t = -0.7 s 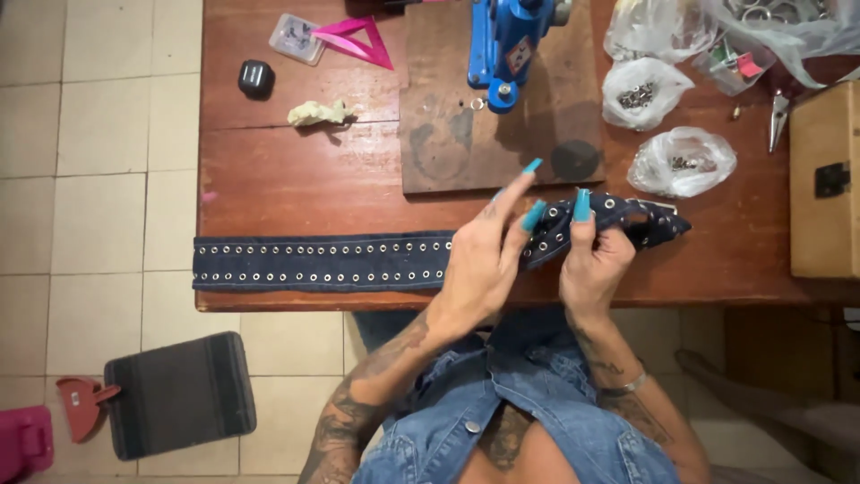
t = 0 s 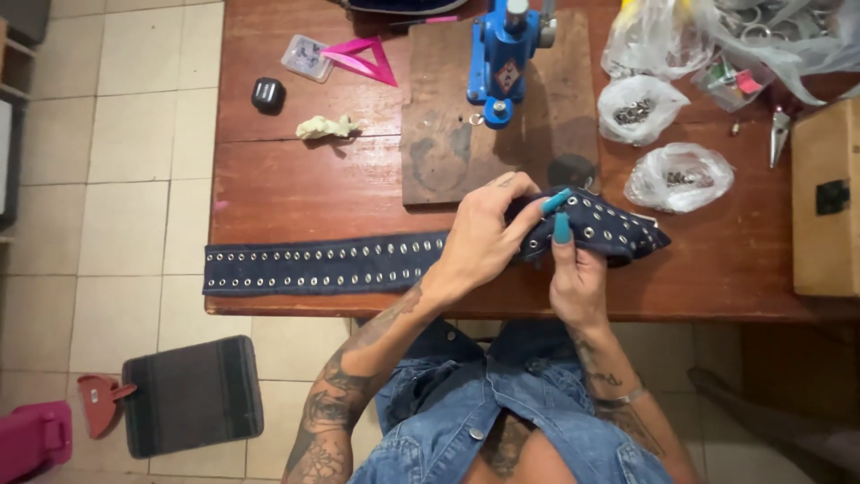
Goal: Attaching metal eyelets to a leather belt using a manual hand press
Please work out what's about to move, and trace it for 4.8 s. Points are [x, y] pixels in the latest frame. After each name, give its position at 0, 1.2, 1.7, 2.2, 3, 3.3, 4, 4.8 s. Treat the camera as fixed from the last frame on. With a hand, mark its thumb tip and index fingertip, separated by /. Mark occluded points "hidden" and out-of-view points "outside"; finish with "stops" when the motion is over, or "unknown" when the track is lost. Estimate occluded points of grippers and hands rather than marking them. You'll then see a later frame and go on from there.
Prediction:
dark blue denim belt with eyelets and buckle: [435, 255] [459, 251] [457, 240] [434, 243] [430, 259] [433, 266] [433, 276] [421, 261]
left hand: [545, 202]/[541, 201] [513, 246]/[516, 237] [502, 241]/[507, 227] [501, 239]/[504, 232] [505, 268]/[471, 261] [506, 265]/[493, 250] [497, 275]/[496, 274] [496, 210]/[508, 222]
right hand: [562, 225]/[538, 223] [683, 291]/[683, 296] [652, 150]/[683, 137] [501, 226]/[501, 243] [517, 267]/[514, 267] [520, 264]/[511, 259] [509, 275]/[517, 269] [500, 286]/[530, 223]

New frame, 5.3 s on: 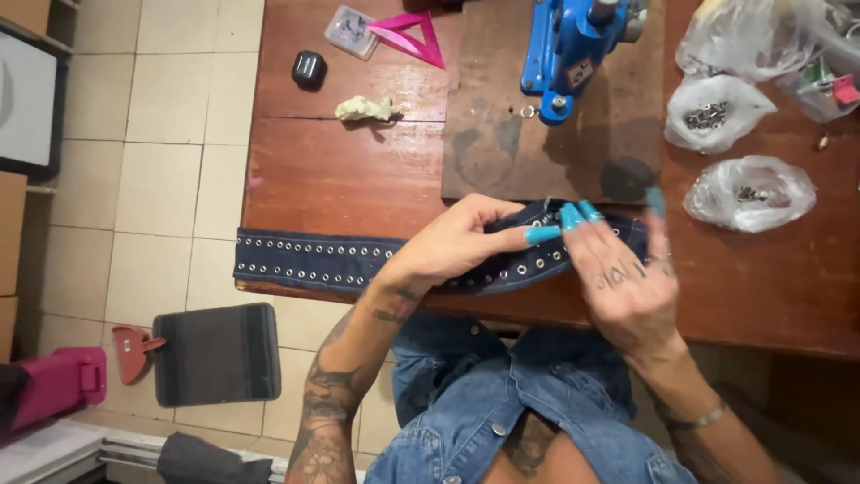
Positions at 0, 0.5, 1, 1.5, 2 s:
dark blue denim belt with eyelets and buckle: [464, 269] [480, 275] [463, 283] [456, 292] [456, 292]
left hand: [554, 233]/[539, 249] [530, 226]/[546, 216] [526, 226]/[541, 216] [544, 230]/[554, 244] [548, 234]/[558, 247]
right hand: [570, 249]/[565, 232] [635, 238]/[650, 199] [718, 55]/[762, 61] [750, 49]/[774, 64] [761, 71]/[764, 65]

